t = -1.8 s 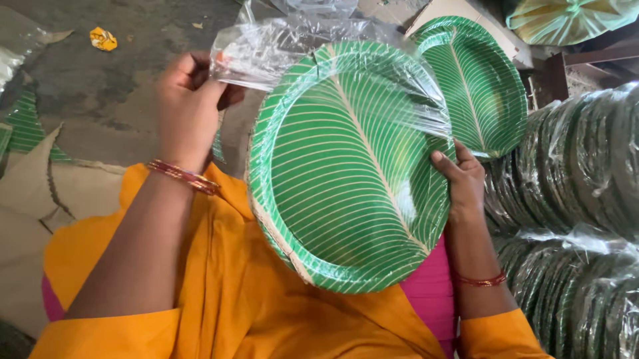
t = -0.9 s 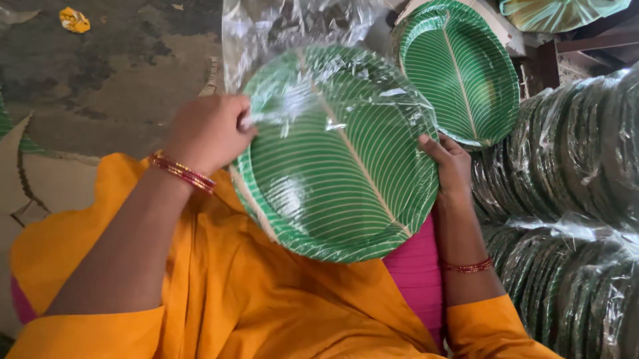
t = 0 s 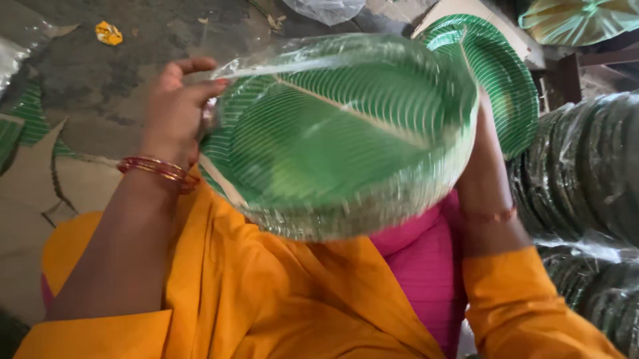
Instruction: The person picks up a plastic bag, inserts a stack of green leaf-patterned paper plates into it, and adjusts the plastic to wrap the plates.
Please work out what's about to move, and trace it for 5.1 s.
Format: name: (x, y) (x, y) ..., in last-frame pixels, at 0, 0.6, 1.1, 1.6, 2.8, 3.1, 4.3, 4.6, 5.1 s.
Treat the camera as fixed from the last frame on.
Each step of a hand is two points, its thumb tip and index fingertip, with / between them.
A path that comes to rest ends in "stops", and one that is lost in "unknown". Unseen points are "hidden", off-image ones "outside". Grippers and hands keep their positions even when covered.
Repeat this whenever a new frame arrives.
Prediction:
stack of green leaf-patterned paper plates: (337, 138) (269, 144) (251, 139) (313, 63) (343, 13) (337, 64) (332, 208) (322, 233) (344, 250)
clear plastic bag: (324, 100) (247, 100) (254, 108) (314, 54) outside (329, 52) (314, 214) (316, 255) (328, 279)
left hand: (220, 84)/(214, 62) (175, 93)/(186, 77) (114, 114)/(97, 118) (140, 9)/outside outside (218, 33)/(209, 21) (154, 303)/(146, 297) outside outside
right hand: (461, 82)/(442, 79) (354, 136)/(356, 137) (367, 140)/(361, 147) (431, 49)/(424, 50) outside (353, 101)/(355, 43) (509, 246)/(502, 246) (472, 297)/(480, 293) (413, 293)/(469, 249)

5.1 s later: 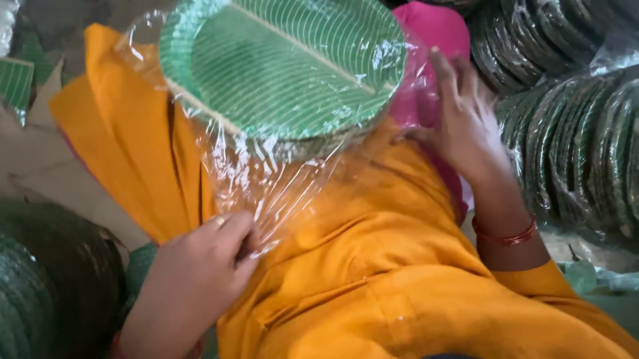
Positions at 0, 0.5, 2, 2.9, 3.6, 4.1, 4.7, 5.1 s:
stack of green leaf-patterned paper plates: (283, 68) (266, 54) (272, 61) (289, 56) (291, 69) stops
clear plastic bag: (280, 105) (271, 86) (275, 88) (293, 77) (292, 88) stops
left hand: (255, 252)/(247, 243) (141, 202)/(130, 205) (218, 161)/(209, 147) (261, 162)/(262, 170) (260, 158)/(266, 160) (264, 158)/(259, 180) stops
right hand: (403, 137)/(438, 55) (464, 72)/(470, 75) (398, 87)/(392, 115) (385, 128)/(379, 128) (385, 117)/(386, 130) (388, 116)/(392, 133) (387, 115)/(387, 132) (388, 116)/(383, 129)

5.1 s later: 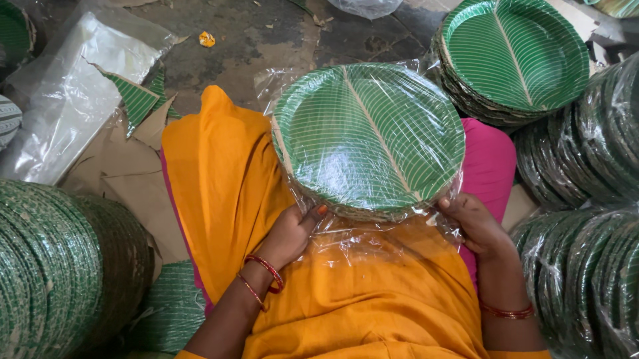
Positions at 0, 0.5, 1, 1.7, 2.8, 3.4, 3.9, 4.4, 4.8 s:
stack of green leaf-patterned paper plates: (367, 141) (369, 137) (407, 64) outside (410, 50) outside outside (407, 122) (409, 133)
clear plastic bag: (365, 155) (367, 152) (406, 75) outside (410, 50) outside outside (410, 116) (412, 127)
left hand: (324, 206)/(317, 221) (322, 203)/(320, 208) (302, 190)/(309, 187) (291, 12)/(289, 7) (281, 145)/(288, 149) outside outside (281, 59)/(283, 52) (314, 46)/(322, 42)
right hand: (444, 197)/(436, 208) (452, 182)/(443, 199) (449, 174)/(444, 163) (542, 29)/(540, 16) (458, 135)/(449, 132) outside outside (483, 46)/(477, 44) (527, 47)/(533, 45)

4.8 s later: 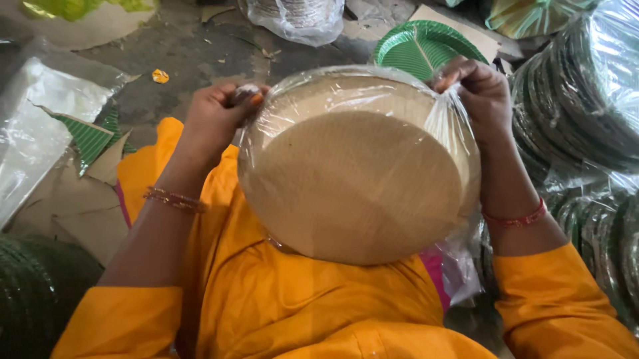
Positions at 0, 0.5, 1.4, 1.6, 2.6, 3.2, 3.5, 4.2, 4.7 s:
stack of green leaf-patterned paper plates: (359, 166) (342, 97) (319, 166) (313, 163) outside (348, 78) (371, 78) (336, 169) (351, 174)
clear plastic bag: (361, 160) (342, 93) (319, 166) (313, 163) outside (348, 78) (371, 78) (336, 169) (350, 172)
left hand: (260, 93)/(267, 88) (223, 80)/(251, 60) (256, 223)/(262, 242) (246, 214)/(256, 227) outside (243, 169)/(253, 173) (229, 93)/(241, 89) (299, 238)/(302, 237) (324, 255)/(316, 254)
right hand: (448, 83)/(452, 82) (476, 77)/(465, 79) (408, 203)/(403, 201) (399, 200)/(393, 199) outside (420, 160)/(412, 149) (424, 100)/(418, 85) (427, 169)/(429, 164) (438, 174)/(444, 167)

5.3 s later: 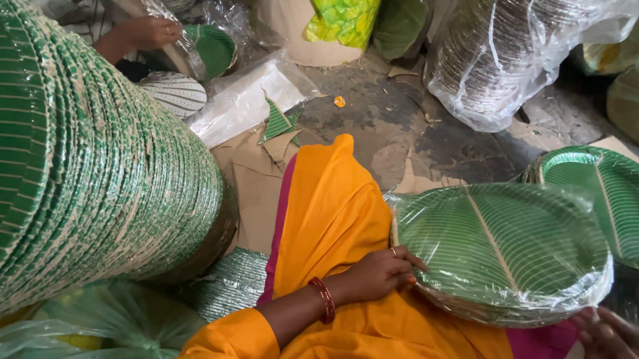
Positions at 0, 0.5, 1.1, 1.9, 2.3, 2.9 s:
stack of green leaf-patterned paper plates: (501, 253) (502, 256) (494, 223) (500, 222) (495, 217) (498, 228)
clear plastic bag: (501, 253) (502, 254) (494, 223) (505, 221) (498, 216) (500, 226)
left hand: (412, 279)/(406, 280) (418, 296)/(410, 299) (402, 272)/(404, 277) (413, 274)/(411, 279) (409, 271)/(408, 277) (421, 285)/(415, 290)
right hand: (597, 317)/(594, 297) (597, 308)/(594, 311) (590, 279)/(599, 264) (597, 258)/(601, 253) (591, 253)/(598, 253) (570, 259)/(576, 258)

